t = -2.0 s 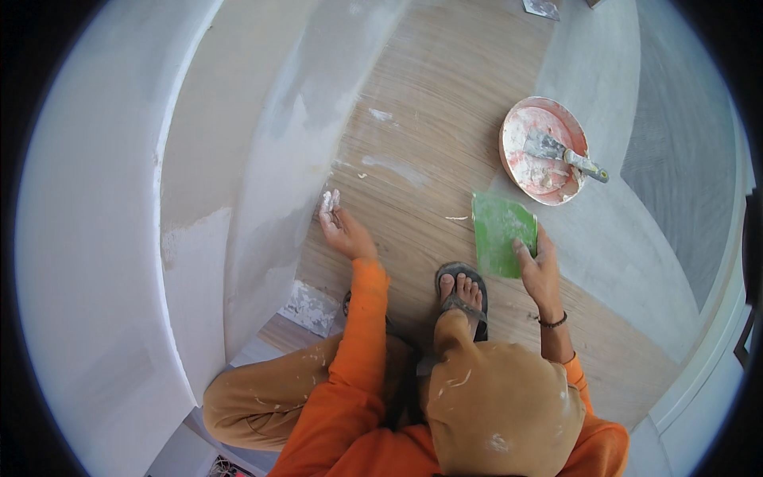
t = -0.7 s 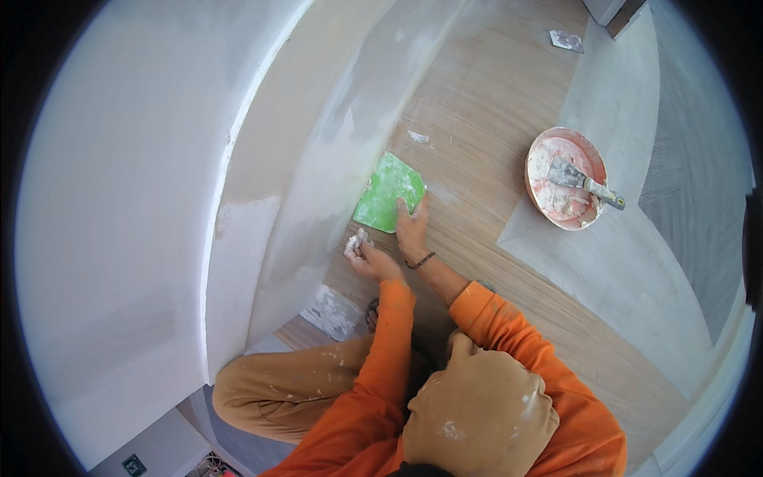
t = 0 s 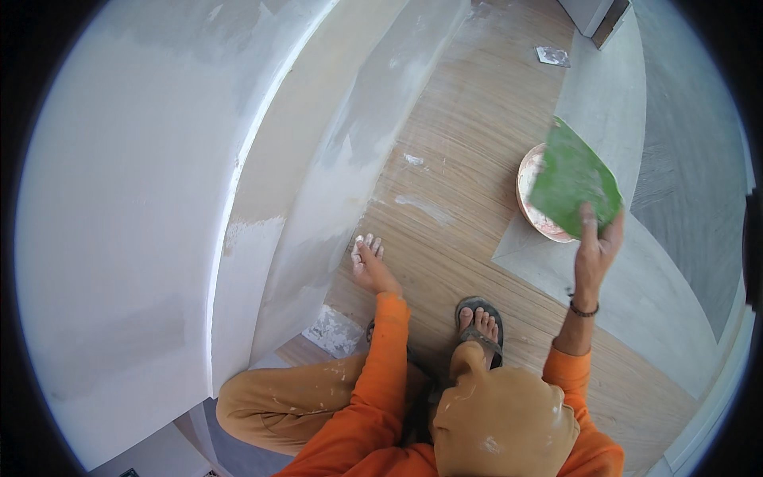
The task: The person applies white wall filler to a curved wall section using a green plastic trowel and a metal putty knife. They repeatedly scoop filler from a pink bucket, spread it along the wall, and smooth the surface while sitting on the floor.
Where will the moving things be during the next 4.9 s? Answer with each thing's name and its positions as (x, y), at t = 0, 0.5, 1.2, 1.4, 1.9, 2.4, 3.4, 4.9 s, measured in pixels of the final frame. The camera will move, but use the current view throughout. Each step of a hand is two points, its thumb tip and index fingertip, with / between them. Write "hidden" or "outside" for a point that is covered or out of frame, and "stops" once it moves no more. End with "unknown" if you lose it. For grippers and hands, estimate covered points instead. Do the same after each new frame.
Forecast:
green plastic trowel: (573, 181) (558, 219) (513, 220) (525, 224) (538, 252) (573, 247) (569, 242) (640, 247)
left hand: (358, 241)/(361, 238) (369, 228)/(375, 220) (488, 202)/(479, 196) (501, 197)/(496, 200) (537, 191)/(532, 202) (537, 170)/(532, 189) (557, 222)/(562, 203) (539, 210)/(528, 207)
right hand: (582, 206)/(589, 189) (558, 234)/(559, 214) (534, 230)/(542, 205) (543, 241)/(553, 216) (556, 268)/(567, 245) (575, 276)/(587, 257) (597, 252)/(597, 240) (663, 267)/(665, 259)

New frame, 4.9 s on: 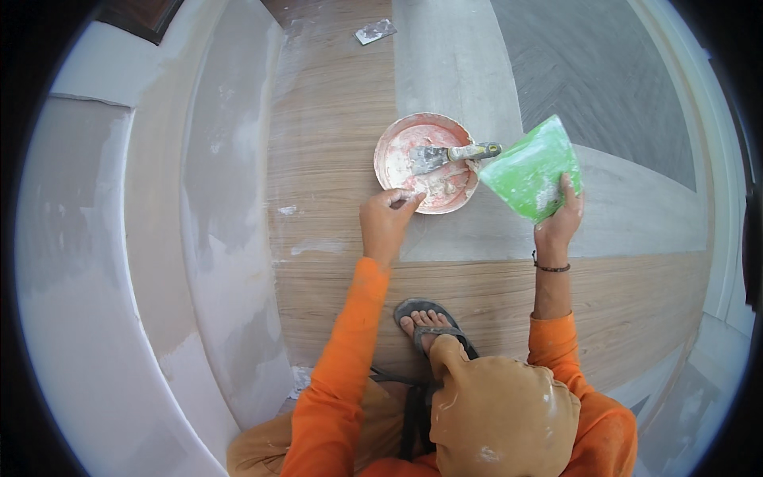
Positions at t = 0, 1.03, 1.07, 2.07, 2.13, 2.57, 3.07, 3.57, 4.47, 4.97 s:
green plastic trowel: (534, 171) (468, 126) (463, 129) (407, 199) (405, 208) (409, 223) (413, 236) (399, 242) (394, 300) (353, 420)
pink filler bucket: (426, 163) (431, 170) (429, 171) (389, 241) (387, 250) (387, 243) (402, 237) (388, 247) (374, 302) (337, 432)
metal putty knife: (454, 154) hidden hidden hidden hidden hidden hidden (448, 256) (459, 340) (469, 447)
left hand: (420, 196)/(410, 198) (408, 192)/(401, 184) (406, 193)/(399, 186) (370, 251)/(360, 240) (365, 261)/(354, 247) (362, 249)/(338, 247) (378, 225)/(350, 221) (360, 234)/(350, 229) (320, 274)/(315, 257) (244, 419)/(254, 368)
right hand: (566, 174)/(565, 166) (476, 112)/(480, 101) (476, 115)/(481, 104) (419, 182)/(421, 167) (413, 187)/(415, 176) (420, 199)/(420, 194) (419, 214)/(422, 201) (412, 129)/(420, 107) (468, 247)/(459, 238) (506, 460)/(507, 453)

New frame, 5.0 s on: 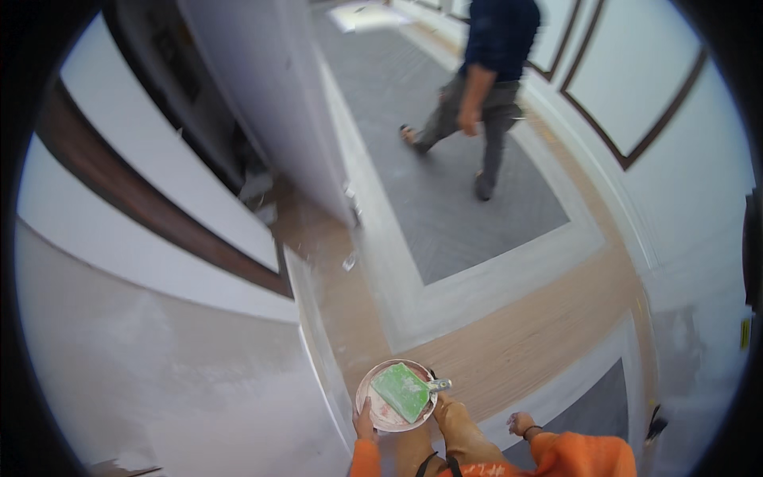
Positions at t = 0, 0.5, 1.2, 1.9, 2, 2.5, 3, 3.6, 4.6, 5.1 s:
green plastic trowel: (401, 391) (387, 419) (407, 409) (438, 413) (439, 410) (451, 379) (467, 337) (429, 258) (426, 237) (443, 213)
pink filler bucket: (397, 395) (379, 425) (407, 415) (436, 418) (437, 415) (449, 387) (461, 343) (422, 260) (418, 241) (435, 216)
metal putty knife: (438, 385) (423, 412) (437, 387) (470, 392) (469, 388) (479, 359) (500, 327) (462, 252) (459, 240) (482, 221)
left hand: (369, 398)/(365, 394) (348, 434)/(349, 424) (384, 429)/(380, 428) (412, 434)/(407, 431) (415, 430)/(410, 427) (428, 400)/(429, 399) (436, 346)/(431, 347) (397, 258)/(392, 265) (396, 238)/(397, 239) (393, 209)/(402, 219)
right hand: (509, 429)/(508, 426) (500, 451)/(504, 438) (490, 390)/(487, 382) (495, 390)/(489, 384) (497, 387)/(490, 381) (517, 363)/(512, 361) (498, 330)/(488, 335) (448, 269)/(445, 267) (428, 243)/(450, 245) (454, 230)/(479, 222)

